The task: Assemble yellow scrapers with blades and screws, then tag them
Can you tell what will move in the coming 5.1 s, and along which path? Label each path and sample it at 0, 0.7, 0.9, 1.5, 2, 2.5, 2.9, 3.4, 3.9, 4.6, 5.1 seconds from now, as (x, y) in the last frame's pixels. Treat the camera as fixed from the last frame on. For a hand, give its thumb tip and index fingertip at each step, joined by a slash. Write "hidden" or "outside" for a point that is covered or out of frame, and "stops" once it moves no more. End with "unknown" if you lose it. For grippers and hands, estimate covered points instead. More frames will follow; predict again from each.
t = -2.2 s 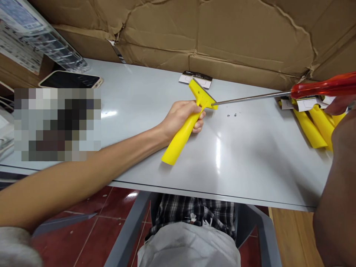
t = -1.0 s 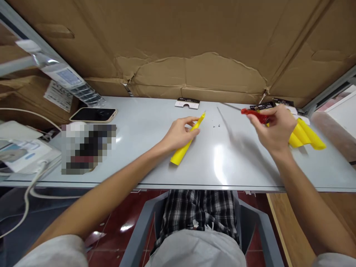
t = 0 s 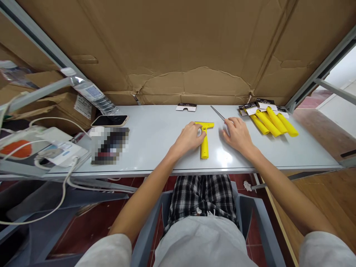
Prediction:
left hand: (202, 131)/(202, 129) (205, 147)/(209, 143) (204, 148)/(209, 143) (181, 141)/(180, 132) (180, 142)/(179, 132) (180, 142)/(179, 132) (180, 142)/(179, 132) (180, 142)/(179, 132) (180, 142)/(178, 132) (200, 129)/(195, 126) (207, 134)/(201, 121)
right hand: (223, 130)/(224, 121) (216, 137)/(219, 128) (215, 139)/(220, 127) (218, 138)/(221, 128) (220, 138)/(221, 129) (220, 138)/(221, 129) (220, 138)/(221, 129) (220, 138)/(221, 129) (220, 138)/(222, 129) (220, 128)/(222, 130) (213, 123)/(208, 123)

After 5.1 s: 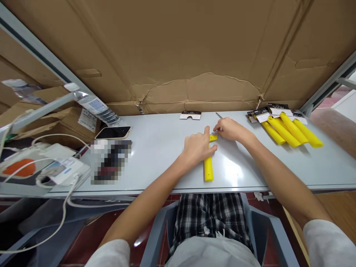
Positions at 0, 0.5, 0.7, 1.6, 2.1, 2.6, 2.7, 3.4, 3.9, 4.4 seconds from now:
yellow scraper: (208, 158) (207, 157) (206, 157) (207, 156) (207, 156) (205, 152) (204, 151) (200, 151) (200, 147) (196, 145)
small metal screw: (216, 131) (216, 134) (214, 132) (208, 136) (208, 137) hidden hidden hidden hidden hidden
left hand: (213, 145)/(206, 130) (207, 137)/(198, 123) (198, 130)/(199, 125) (200, 140)/(206, 134) (200, 140)/(206, 134) (197, 134)/(201, 130) (197, 133)/(200, 129) (204, 147)/(206, 138) (204, 147)/(210, 140) (205, 135)/(205, 126)
right hand: (220, 132)/(213, 132) (220, 132)/(216, 134) (217, 131)/(214, 132) (211, 136)/(209, 138) (215, 134)/(210, 138) (221, 130)/(223, 124) (222, 131)/(225, 123) (231, 131)/(226, 122) (224, 128)/(222, 123) (221, 131)/(220, 133)

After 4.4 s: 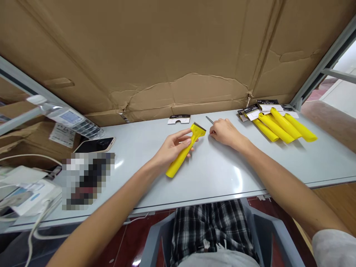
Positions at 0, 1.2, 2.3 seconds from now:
yellow scraper: (184, 152) (186, 161) (187, 156)
small metal screw: (210, 134) (194, 136) hidden
left hand: (194, 139)/(194, 130) (194, 145)/(196, 136) (188, 143)/(189, 137)
right hand: (213, 133)/(212, 135) (194, 136)/(194, 135) (222, 142)/(229, 129)

